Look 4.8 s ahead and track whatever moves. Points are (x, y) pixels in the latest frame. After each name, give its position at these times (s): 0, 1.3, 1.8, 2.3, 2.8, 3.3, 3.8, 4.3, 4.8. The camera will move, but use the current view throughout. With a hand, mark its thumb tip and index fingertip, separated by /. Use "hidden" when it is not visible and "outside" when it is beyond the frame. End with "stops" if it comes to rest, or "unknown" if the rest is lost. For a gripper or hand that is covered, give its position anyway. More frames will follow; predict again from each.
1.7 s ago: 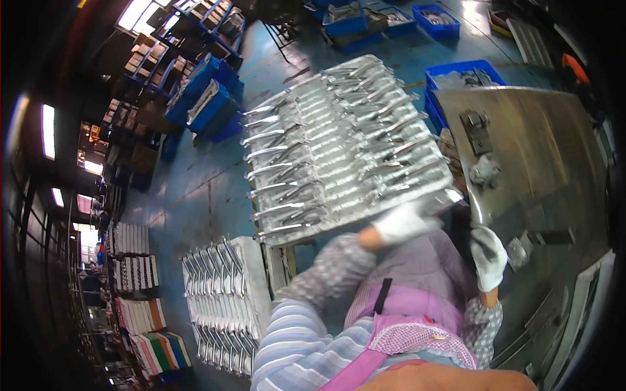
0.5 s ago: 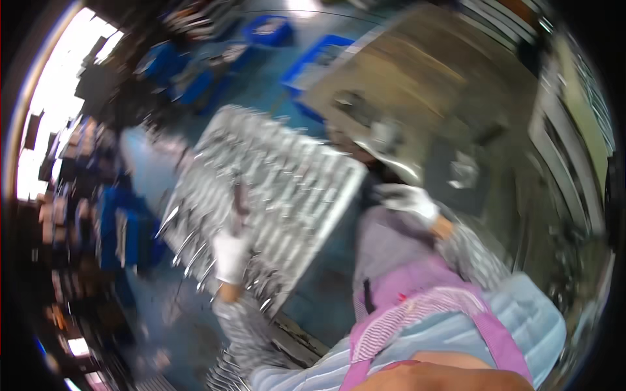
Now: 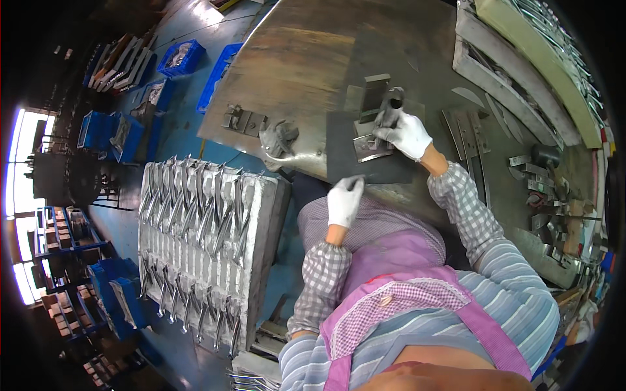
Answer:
polished metal tube with bracket: (388, 112) (372, 118) (372, 113) (231, 253) (161, 277) hidden hidden hidden hidden
polished metal tube with bracket: (123, 339) (123, 339) (123, 339) (123, 339) (154, 309) (209, 259) (285, 196) (392, 108) (403, 101)
left hand: (359, 180)/(359, 178) (361, 149)/(351, 150) (362, 149)/(352, 150) (270, 226)/(261, 218) (156, 285)/(157, 284) (147, 259)/(147, 261) (301, 235)/(310, 226) (346, 164)/(345, 157) (354, 145)/(349, 142)
right hand: (377, 130)/(381, 124) (384, 153)/(384, 139) (386, 143)/(386, 135) (309, 213)/(294, 198) (326, 184)/(316, 176) (318, 193)/(312, 189) (300, 210)/(291, 203) (369, 135)/(372, 123) (365, 135)/(370, 119)

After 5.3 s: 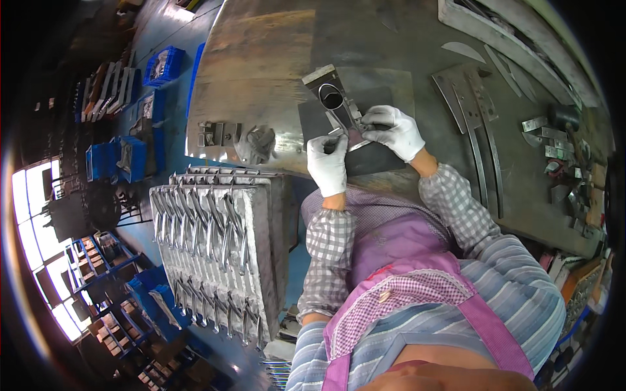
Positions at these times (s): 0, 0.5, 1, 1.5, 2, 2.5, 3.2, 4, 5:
polished metal tube with bracket: (339, 112) (347, 105) (225, 298) (173, 288) hidden hidden hidden hidden hidden
polished metal tube with bracket: (173, 297) (173, 297) (173, 297) (176, 289) (179, 282) (185, 279) (362, 98) (345, 107) (344, 119)
left hand: (343, 137)/(333, 140) (350, 135)/(339, 138) (319, 192)/(313, 171) (172, 280)/(167, 276) (177, 297)/(177, 294) (202, 293)/(196, 286) (331, 167)/(331, 160) (343, 137)/(332, 138) (341, 144)/(334, 139)
right hand: (368, 136)/(365, 122) (372, 130)/(372, 120) (315, 184)/(302, 189) (322, 150)/(313, 152) (317, 151)/(309, 152) (286, 193)/(282, 178) (347, 127)/(352, 113) (372, 138)/(366, 128) (351, 128)/(350, 109)

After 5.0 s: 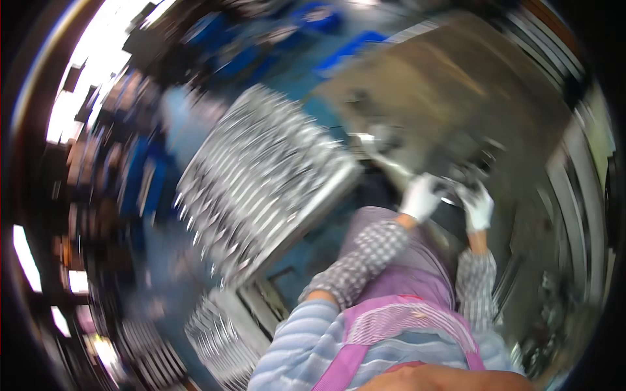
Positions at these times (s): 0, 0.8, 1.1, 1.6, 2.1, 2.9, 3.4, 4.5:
white foam tray of metal tubes: (262, 181) (262, 181) (262, 181) (262, 181) (262, 181) (250, 195) (201, 294) (218, 370)
polished metal tube with bracket: (463, 179) (186, 172) (194, 166) hidden hidden hidden hidden hidden
left hand: (444, 192)/(441, 185) (185, 179)/(187, 176) (197, 169)/(197, 166) (207, 166)/(208, 160) (177, 216)/(174, 215) (206, 221)/(207, 217) (207, 351)/(206, 342) (328, 338)/(328, 336)
right hand: (460, 188)/(466, 176) (393, 236)/(393, 230) (403, 240)/(404, 233) (383, 232)/(384, 225) (372, 189)/(380, 174) (362, 160)/(360, 155) (241, 195)/(236, 183) (276, 275)/(278, 267)

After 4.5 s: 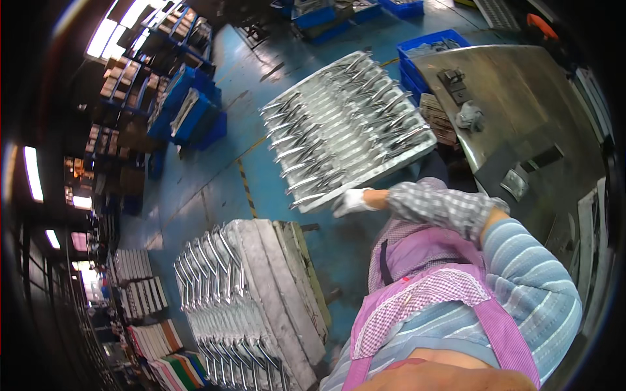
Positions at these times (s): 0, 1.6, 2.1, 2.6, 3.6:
yellowish foam tray of metal tubes: hidden hidden hidden (497, 65) (340, 121)

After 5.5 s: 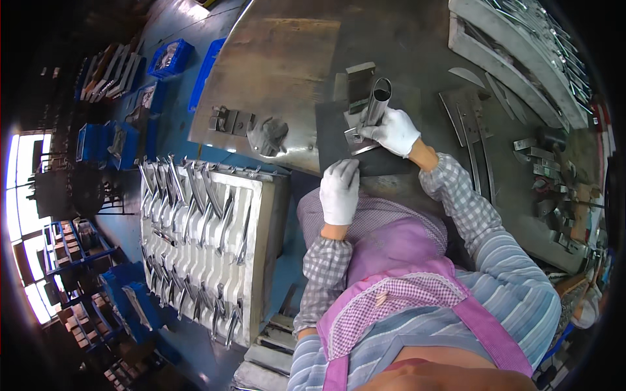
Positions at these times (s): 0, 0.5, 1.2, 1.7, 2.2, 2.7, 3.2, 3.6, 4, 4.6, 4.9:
polished metal tube with bracket: (376, 106) (360, 109) (352, 111) (354, 108) (228, 182) (238, 202) stops
polished metal tube with bracket: (245, 233) (245, 233) (245, 233) (245, 233) (242, 233) (239, 232) (237, 232) (390, 128) (368, 107) (355, 109) (353, 112)
left hand: (356, 171)/(355, 161) (356, 139)/(343, 142) (350, 141)/(337, 147) (354, 139)/(341, 142) (240, 180)/(230, 169) (238, 218)/(237, 218) (232, 247)/(228, 245) (355, 194)/(354, 190) (338, 145)/(334, 139) (354, 140)/(345, 138) (352, 141)/(341, 144)
right hand: (363, 132)/(367, 123) (381, 144)/(380, 138) (376, 141)/(378, 129) (381, 126)/(379, 113) (353, 151)/(343, 145) (347, 165)/(335, 164) (359, 170)/(346, 166) (369, 149)/(368, 142) (360, 128)/(363, 118) (364, 129)/(361, 112) (377, 145)/(376, 135)

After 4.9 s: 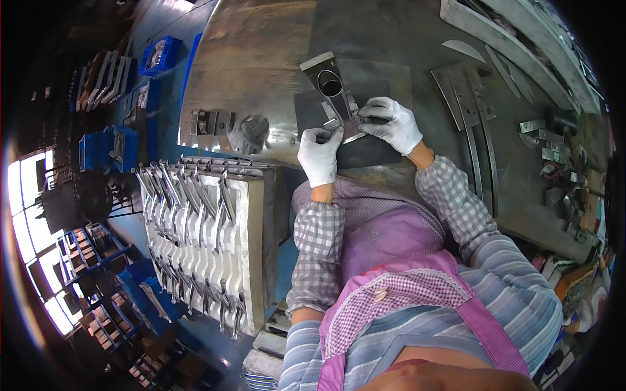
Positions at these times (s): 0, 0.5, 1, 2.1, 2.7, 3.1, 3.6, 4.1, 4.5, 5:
polished metal tube with bracket: (336, 98) (330, 98) (251, 307) outside hidden hidden hidden hidden hidden hidden
polished metal tube with bracket: (216, 225) (216, 225) (216, 225) (216, 225) (203, 237) (364, 122) (342, 91) (340, 93) (325, 113) (242, 213)
left hand: (338, 129)/(326, 133) (332, 133)/(320, 135) (264, 299)/(251, 293) outside (210, 247)/(207, 246) (343, 188)/(339, 181) (337, 129)/(326, 129) (342, 126)/(330, 129) (327, 147)/(311, 140) (242, 228)/(238, 225)
right hand: (365, 132)/(362, 122) (359, 121)/(354, 109) (279, 222)/(258, 225) (310, 191)/(303, 191) (351, 182)/(341, 180) (345, 150)/(346, 141) (360, 114)/(355, 98) (366, 123)/(364, 111) (328, 145)/(325, 130) (319, 161)/(313, 155)

